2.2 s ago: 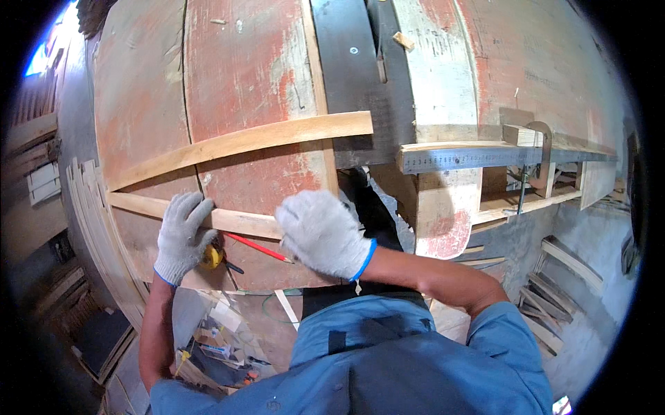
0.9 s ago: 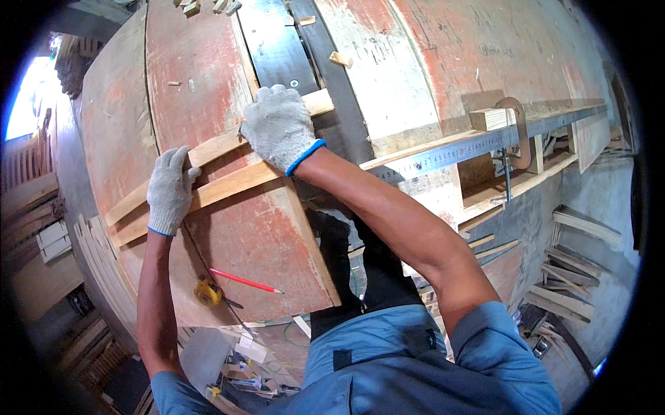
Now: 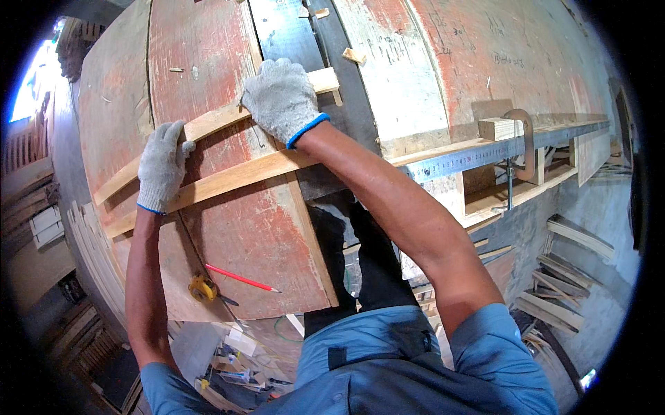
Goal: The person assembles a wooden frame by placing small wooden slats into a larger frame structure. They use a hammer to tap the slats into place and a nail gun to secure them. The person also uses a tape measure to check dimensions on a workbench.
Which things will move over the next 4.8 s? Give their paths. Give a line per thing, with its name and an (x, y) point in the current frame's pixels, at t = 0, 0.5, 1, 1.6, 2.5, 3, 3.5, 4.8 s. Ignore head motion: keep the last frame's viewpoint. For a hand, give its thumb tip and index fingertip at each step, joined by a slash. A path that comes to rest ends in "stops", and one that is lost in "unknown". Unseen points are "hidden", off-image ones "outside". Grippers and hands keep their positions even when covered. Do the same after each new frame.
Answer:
curved wooden slat: (213, 121) (210, 114) (212, 105) (205, 99) (185, 192) (210, 283) (306, 336) (364, 338)
curved wooden slat: (231, 178) (231, 178) (231, 178) (231, 178) (186, 211) (215, 287) (310, 338) hidden
left hand: (184, 143)/(181, 122) (183, 134)/(180, 115) (181, 127)/(178, 110) (183, 120)/(177, 104) (235, 218)/(250, 215) (252, 299)/(257, 285) (321, 335)/(322, 326) (438, 312)/(441, 306)
right hand: (252, 95)/(262, 92) (249, 88)/(260, 86) (246, 80)/(257, 77) (245, 68)/(252, 65) (293, 207)/(299, 180) (306, 312)/(298, 289) (354, 342)/(355, 323) (360, 330)/(350, 324)

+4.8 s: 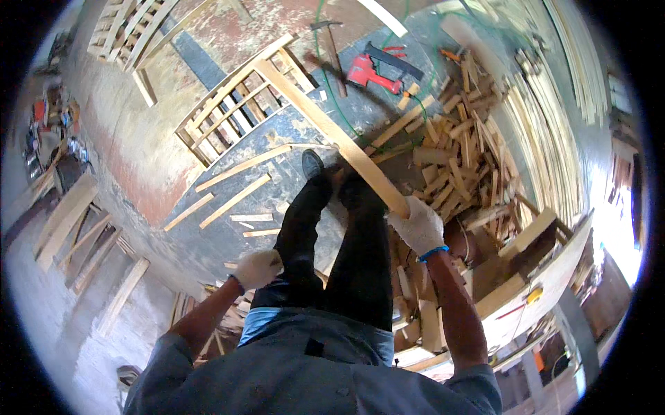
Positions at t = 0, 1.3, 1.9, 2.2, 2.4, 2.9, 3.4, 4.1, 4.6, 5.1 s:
curved wooden slat: (335, 135) (268, 119) (250, 127) (259, 116) (260, 111) hidden hidden (273, 110) (257, 123) (251, 128)
small wooden stool: hidden hidden hidden hidden hidden (389, 309) (403, 294) hidden hidden hidden
left hand: (281, 267)/(276, 263) (380, 251)/(386, 249) (279, 109)/(270, 105) (260, 119)/(252, 115) (257, 115)/(251, 113) (281, 105)/(275, 100) (291, 110)/(286, 106) (272, 114)/(265, 111) (277, 110)/(270, 106) (268, 124)/(261, 107)
right hand: (390, 215)/(404, 210) (315, 103)/(321, 100) (287, 93)/(294, 92) (278, 98)/(278, 96) (325, 89)/(328, 86) (429, 238)/(433, 241) (408, 310)/(410, 318) (350, 120)/(353, 112) (366, 104)/(362, 96) (299, 93)/(295, 87)

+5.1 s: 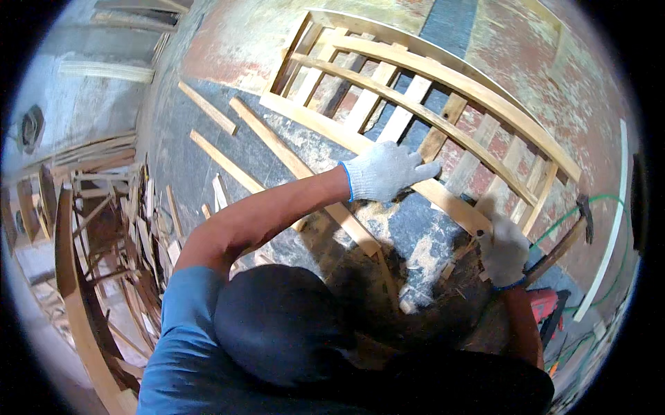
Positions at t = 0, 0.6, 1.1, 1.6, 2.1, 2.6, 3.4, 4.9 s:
curved wooden slat: (382, 156) (391, 145) (386, 139) (384, 138) (394, 150) (424, 172) (426, 176) (418, 173)
claw hammer with wooden handle: (561, 247) (561, 247) (561, 247) (561, 247) (561, 247) (561, 247) (523, 266) (534, 261)
left hand: (406, 191)/(435, 163) (437, 191)/(443, 163) (433, 185)/(437, 156) (435, 187)/(441, 158) (435, 196)/(450, 162) (455, 224)/(482, 183) (455, 217)/(477, 181) (456, 216)/(473, 184)
right hand: (486, 229)/(493, 216) (512, 213)/(514, 218) (509, 204)/(511, 210) (511, 205)/(512, 213) (502, 209)/(502, 208) (543, 236)/(554, 237) (511, 304)/(521, 299) (532, 302)/(544, 293)

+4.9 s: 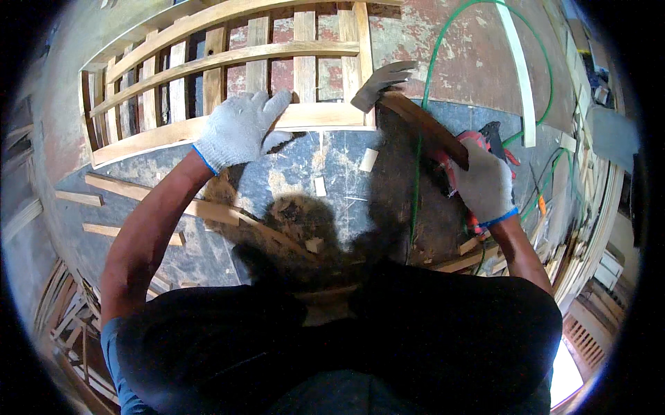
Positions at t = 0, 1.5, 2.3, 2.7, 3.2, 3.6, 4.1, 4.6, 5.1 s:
curved wooden slat: (213, 127) (217, 126) (224, 123) (220, 125) (225, 123) (227, 123) (224, 125) (226, 121) (257, 79)
slatted wooden frame: (218, 60) (218, 60) (218, 60) (218, 60) (218, 60) (218, 60) (218, 60) (217, 57) (241, 32)
claw hammer with wooden handle: (416, 116) (409, 164) (421, 205) stops
red pneumatic nail gun: (480, 156) (480, 156) (469, 166) (507, 173) (442, 156) (443, 154) (445, 160) (478, 174) (493, 173)
left hand: (284, 134)/(281, 92) (290, 134)/(277, 96) (291, 134)/(277, 97) (289, 136)/(276, 97) (284, 137)/(272, 98) (287, 136)/(276, 97) (288, 135)/(275, 97) (293, 131)/(279, 94) (345, 76)/(319, 40)
right hand: (451, 161)/(461, 142) (429, 203)/(439, 190) (461, 200)/(477, 181) (490, 194)/(496, 174) (462, 169)/(449, 161) (461, 168)/(461, 188) (458, 172)/(458, 189) (481, 201)/(469, 202) (479, 204)/(461, 222)

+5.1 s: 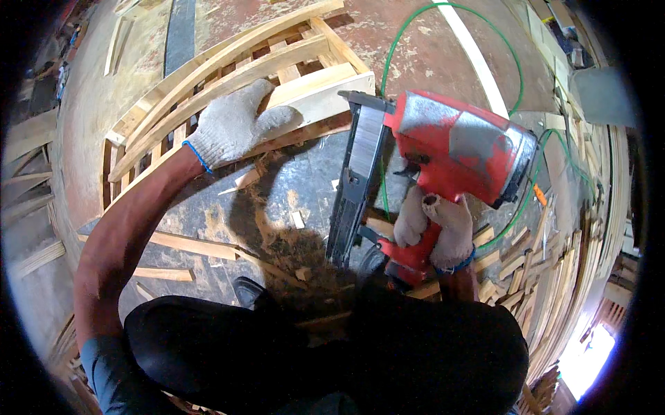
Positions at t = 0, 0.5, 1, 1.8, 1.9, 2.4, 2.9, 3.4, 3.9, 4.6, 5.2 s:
curved wooden slat: (229, 130) (230, 128) (228, 130) (224, 188) (220, 204) (206, 219) (200, 241) (205, 245) stops
curved wooden slat: (213, 64) (213, 64) (213, 64) (213, 64) (213, 64) (213, 64) (213, 64) (202, 161) (174, 148) (202, 135) (214, 137)
slatted wooden frame: (223, 91) (226, 90) (226, 91) (221, 130) (220, 147) (209, 167) (209, 193) stops
red pneumatic nail gun: (431, 166) (423, 174) (411, 182) (452, 188) (447, 189) (453, 175) (454, 165) stops
left hand: (292, 117)/(273, 91) (293, 118)/(272, 95) (292, 121)/(272, 95) (286, 189)/(271, 161) (276, 213)/(261, 188) (264, 230)/(254, 204) (251, 246)/(254, 231) (199, 151)/(216, 145) (174, 141)/(180, 135) (197, 133)/(205, 129) (194, 134)/(198, 130)
right hand: (431, 201)/(424, 225) (398, 207)/(395, 199) (383, 216)/(382, 220) (458, 188)/(454, 205) (463, 179)/(460, 195) (464, 174)/(453, 174) (430, 168)/(429, 165) (371, 167)/(365, 177) (332, 150)/(333, 165) (329, 157)/(334, 153) (358, 175)/(362, 189)

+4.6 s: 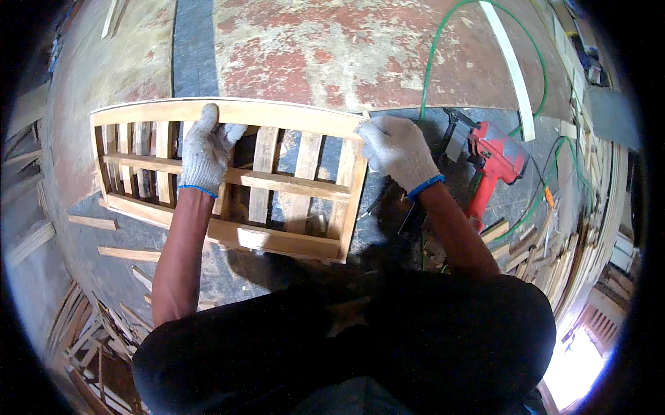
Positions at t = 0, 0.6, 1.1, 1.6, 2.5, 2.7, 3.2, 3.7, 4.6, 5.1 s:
curved wooden slat: (223, 110) (234, 113) (232, 111) (189, 125) (217, 111) (206, 110) (200, 131) stops
claw hammer with wooden handle: (419, 223) (419, 223) (411, 215) (402, 203) (405, 154) (393, 161) (418, 165) (422, 162) (414, 163) (410, 162)
left hand: (209, 107)/(218, 101) (205, 108)/(209, 103) (207, 103)/(213, 97) (211, 105)/(220, 101) (196, 102)/(205, 100) (195, 101)/(203, 96) (217, 115)/(224, 113) (214, 116)/(219, 112) (219, 117)/(226, 114) (215, 115)/(221, 112)
right hand: (364, 141)/(370, 137) (389, 161)/(391, 176) (405, 224)/(414, 218) (410, 222)/(422, 205) (391, 208)/(392, 206) (390, 210)/(391, 207) (411, 218)/(410, 215) (414, 219)/(412, 214) (409, 217)/(408, 215) (410, 214)/(407, 213)

